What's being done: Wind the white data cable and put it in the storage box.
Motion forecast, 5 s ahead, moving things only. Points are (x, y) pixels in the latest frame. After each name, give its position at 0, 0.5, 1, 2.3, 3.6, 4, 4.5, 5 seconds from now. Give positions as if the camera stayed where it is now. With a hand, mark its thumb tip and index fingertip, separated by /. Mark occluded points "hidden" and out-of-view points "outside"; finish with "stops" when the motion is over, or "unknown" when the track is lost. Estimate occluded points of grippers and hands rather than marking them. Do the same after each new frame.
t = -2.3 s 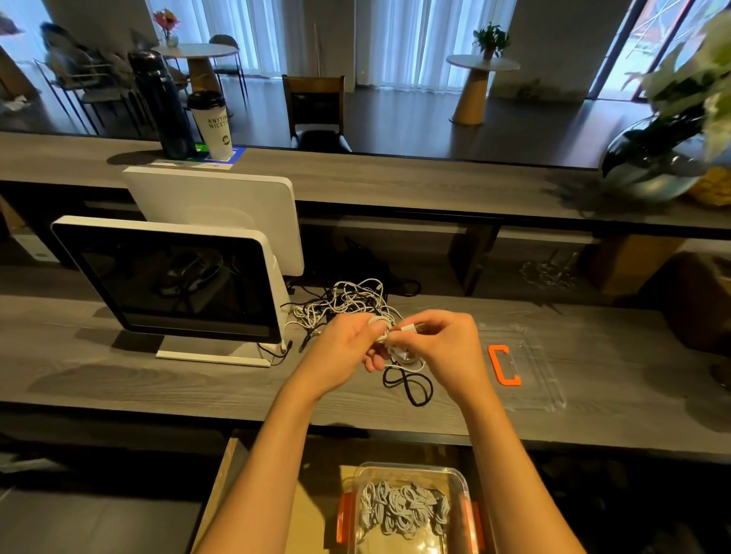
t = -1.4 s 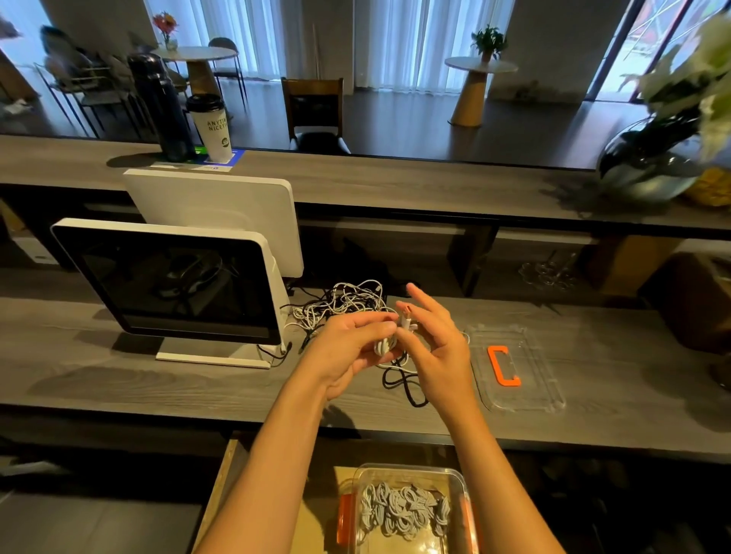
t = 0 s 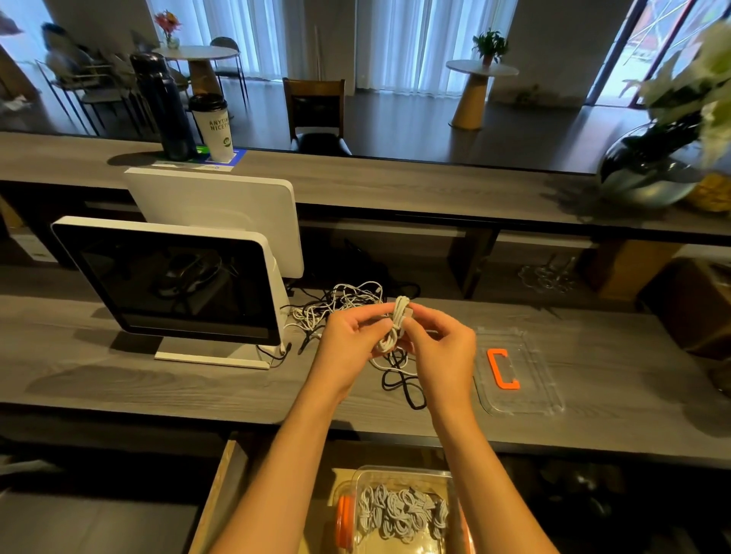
white data cable: (394, 326) (397, 329) (391, 341) (416, 501) (414, 503) (414, 503) (414, 503) hidden
white data cable: (355, 298) (355, 298) (355, 298) (355, 298) (393, 310) (397, 294) (404, 316) (404, 215)
tangle of black and white cables: (339, 307) (339, 307) (339, 307) (339, 307) (339, 307) (368, 289) (384, 314) (388, 325)
left hand: (391, 321)/(402, 300) (395, 325)/(404, 301) (389, 340)/(395, 318) (406, 468)/(413, 478) (375, 346)/(383, 349) (382, 336)/(393, 340) (389, 258)/(401, 262) (363, 186)/(372, 188)
right hand: (407, 318)/(406, 303) (406, 322)/(403, 310) (404, 334)/(399, 323) (441, 472)/(424, 473) (413, 386)/(405, 389) (424, 354)/(414, 351) (427, 316)/(386, 335) (440, 251)/(419, 265)

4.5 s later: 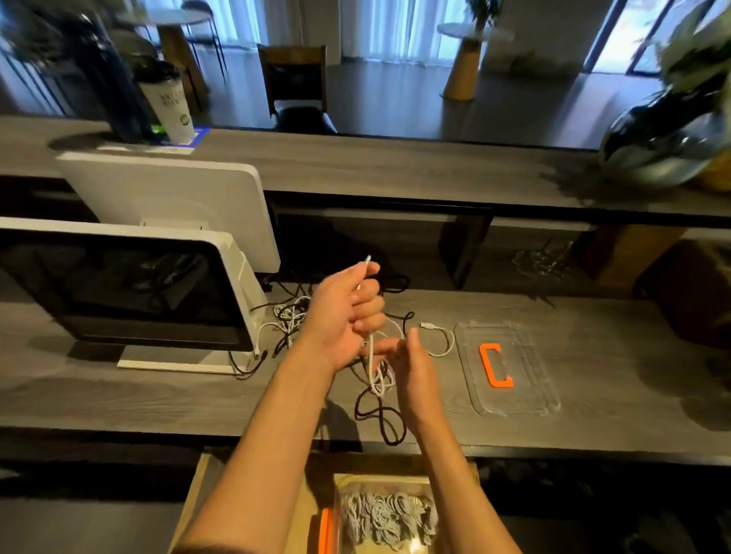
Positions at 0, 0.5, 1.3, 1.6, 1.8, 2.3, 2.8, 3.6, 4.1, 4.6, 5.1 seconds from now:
white data cable: (372, 348) (370, 221) (366, 140) (361, 181) (367, 207) (376, 210) (404, 233) (466, 260) (436, 237) (370, 251) (337, 234)
tangle of black and white cables: (343, 354) (346, 369) (356, 381) (342, 358) (336, 356) (345, 355) (359, 368) (348, 341) (351, 363) (355, 365) (342, 352)
left hand: (363, 262)/(376, 268) (327, 176)/(338, 178) (352, 226)/(367, 258) (314, 180)/(330, 198) (317, 140)/(336, 154) (327, 180)/(372, 203) (397, 274)/(393, 293) (304, 260)/(308, 266) (380, 255)/(397, 261) (354, 210)/(366, 224) (292, 159)/(307, 166)
right hand: (410, 326)/(362, 349) (422, 256)/(396, 274) (462, 29)/(420, 47) (404, 204)/(383, 217) (384, 230)/(346, 235) (392, 232)/(376, 245) (428, 212)/(411, 216) (514, 221)/(501, 219) (475, 197)/(456, 200) (400, 249)/(370, 264) (396, 276)/(392, 304)

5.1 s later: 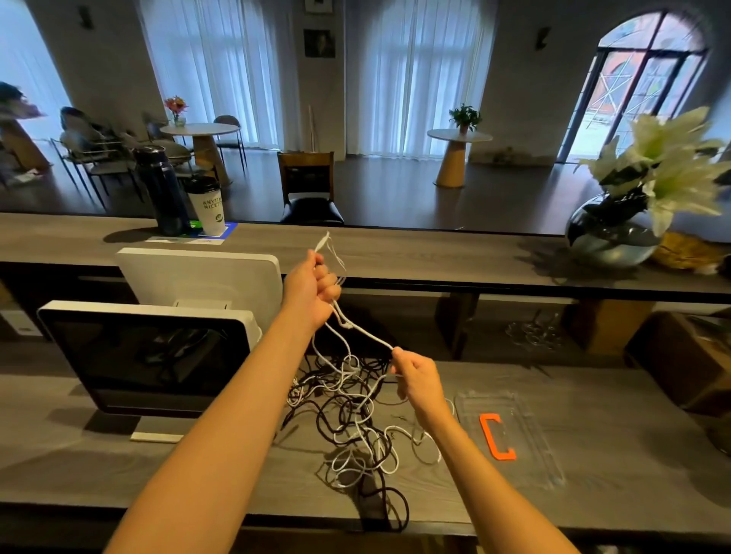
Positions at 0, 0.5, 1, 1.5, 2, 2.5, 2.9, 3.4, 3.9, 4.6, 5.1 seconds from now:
white data cable: (345, 314) (352, 320) (384, 320) (390, 335) (399, 381) (367, 396) (364, 411) (360, 398) (335, 403) (370, 404) (340, 400)
tangle of black and white cables: (348, 417) (349, 416) (355, 422) (355, 425) (351, 462) stops
left hand: (310, 255)/(322, 261) (319, 257)/(337, 262) (329, 310)/(347, 325) (309, 329)/(318, 330) (403, 382)/(392, 418) (352, 364)/(367, 398) (352, 376)/(363, 403) (339, 378)/(359, 406) (272, 348)/(301, 345) (360, 388)/(368, 427) (284, 349)/(314, 348)
right hand: (394, 348)/(391, 372) (421, 329)/(394, 328) (438, 335)/(425, 352) (451, 357)/(435, 359) (409, 362)/(397, 358) (394, 385)/(373, 389) (373, 391)/(350, 409) (383, 405)/(367, 406) (383, 420)/(374, 419) (386, 399)/(389, 407) (402, 397)/(395, 404)

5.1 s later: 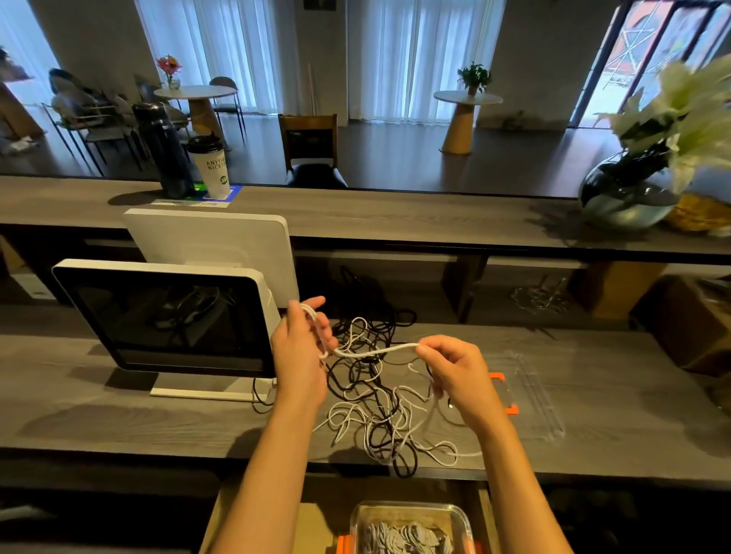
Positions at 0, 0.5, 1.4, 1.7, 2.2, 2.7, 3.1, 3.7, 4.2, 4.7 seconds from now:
white data cable: (354, 351) (387, 364) (358, 376) (380, 365) (358, 343) (323, 335) (370, 355) (360, 360) (310, 339) (400, 392)
left hand: (299, 302)/(328, 302) (411, 357)/(400, 397) (334, 313)/(351, 335) (388, 327)/(398, 386) (340, 320)/(363, 333) (292, 302)/(326, 307) (363, 318)/(379, 348) (355, 323)/(372, 359) (291, 307)/(321, 321) (418, 363)/(416, 412)
right hand: (415, 348)/(408, 354) (397, 344)/(394, 350) (398, 355)/(393, 359) (395, 343)/(392, 346) (402, 353)/(406, 366) (405, 347)/(399, 361) (395, 346)/(382, 355) (408, 348)/(413, 368) (413, 362)/(405, 375) (406, 346)/(400, 353)

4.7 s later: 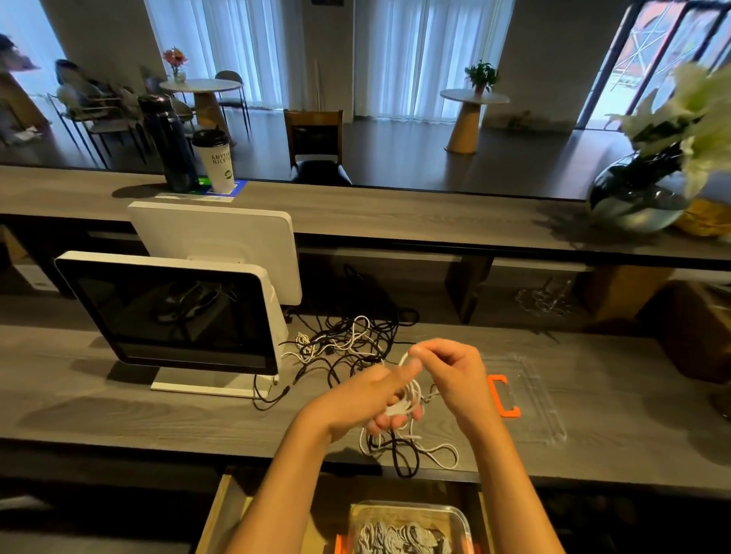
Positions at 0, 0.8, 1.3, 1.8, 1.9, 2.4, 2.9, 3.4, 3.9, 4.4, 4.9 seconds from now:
white data cable: (404, 394) (310, 341) (397, 403) (364, 363) (351, 348) (310, 345) (353, 342) (376, 347) (386, 357) (376, 371) (350, 356)
left hand: (424, 365)/(420, 415) (286, 308)/(314, 318) (415, 367)/(410, 423) (351, 323)/(373, 346) (322, 316)/(353, 327) (290, 303)/(324, 317) (320, 318)/(363, 319) (354, 328)/(376, 312) (372, 323)/(381, 355) (364, 332)/(379, 352) (331, 326)/(333, 359)
right hand: (411, 347)/(405, 354) (405, 384)/(398, 384) (407, 353)/(403, 365) (400, 365)/(395, 377) (399, 370)/(393, 382) (403, 375)/(393, 382) (377, 336)/(349, 352) (400, 329)/(381, 339) (399, 334)/(385, 353) (423, 342)/(417, 363) (352, 401)/(346, 404)

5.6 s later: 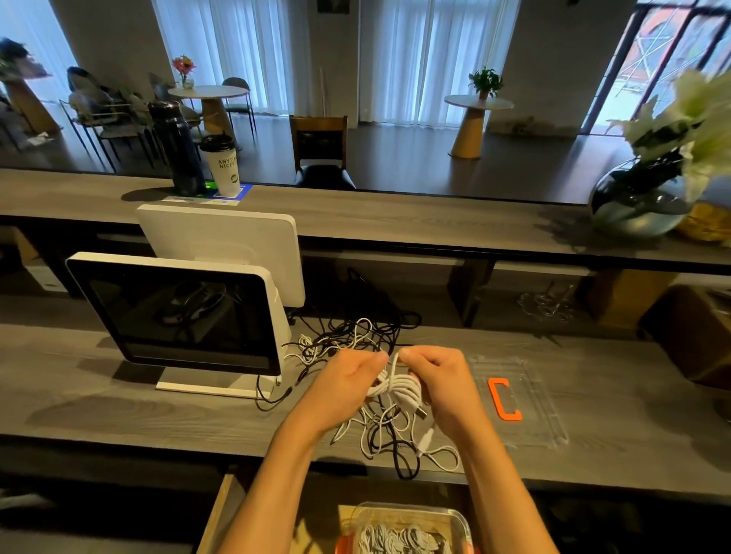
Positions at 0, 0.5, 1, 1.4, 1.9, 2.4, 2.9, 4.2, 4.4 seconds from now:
white data cable: (396, 385) (365, 353) (380, 384) (396, 386) (383, 349) (371, 362) (371, 371) (382, 351) (384, 349)
left hand: (386, 348)/(376, 386) (341, 329)/(346, 362) (374, 352)/(362, 382) (391, 353)/(399, 386) (355, 339)/(376, 360) (354, 342)/(352, 371) (364, 345)/(367, 379) (373, 356)/(382, 359) (372, 351)/(384, 358)
right hand: (399, 352)/(393, 372) (354, 382)/(348, 404) (386, 361)/(379, 366) (388, 368)/(383, 366) (365, 350)/(374, 384) (370, 390)/(366, 387) (378, 365)/(370, 366) (377, 367)/(376, 365) (375, 368)/(372, 358)

